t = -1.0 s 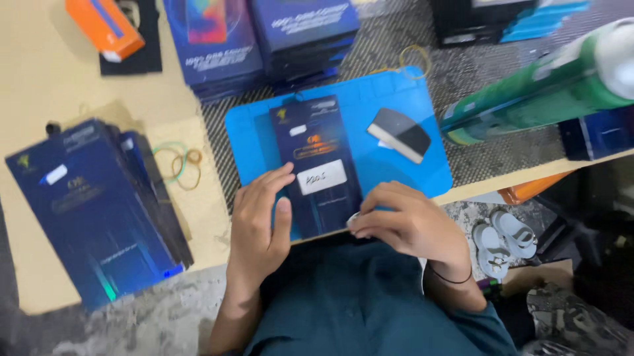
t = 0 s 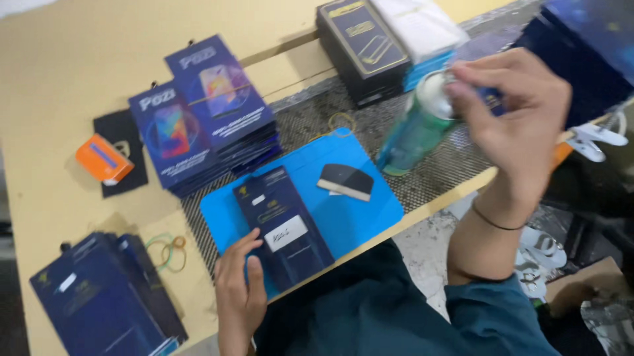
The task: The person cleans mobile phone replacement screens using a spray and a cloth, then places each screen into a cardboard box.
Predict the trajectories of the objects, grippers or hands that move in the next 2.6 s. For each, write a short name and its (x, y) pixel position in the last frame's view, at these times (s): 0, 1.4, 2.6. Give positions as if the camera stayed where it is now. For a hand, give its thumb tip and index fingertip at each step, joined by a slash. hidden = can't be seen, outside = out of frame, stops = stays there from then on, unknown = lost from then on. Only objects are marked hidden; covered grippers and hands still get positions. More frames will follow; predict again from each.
small white cloth wad: (449, 79) (271, 214) (227, 217)
left hand: (255, 255)/(265, 242) (290, 286)/(281, 273) (275, 285)/(270, 293)
right hand: (447, 78)/(454, 69) (275, 211)/(275, 212) (231, 210)/(232, 219)

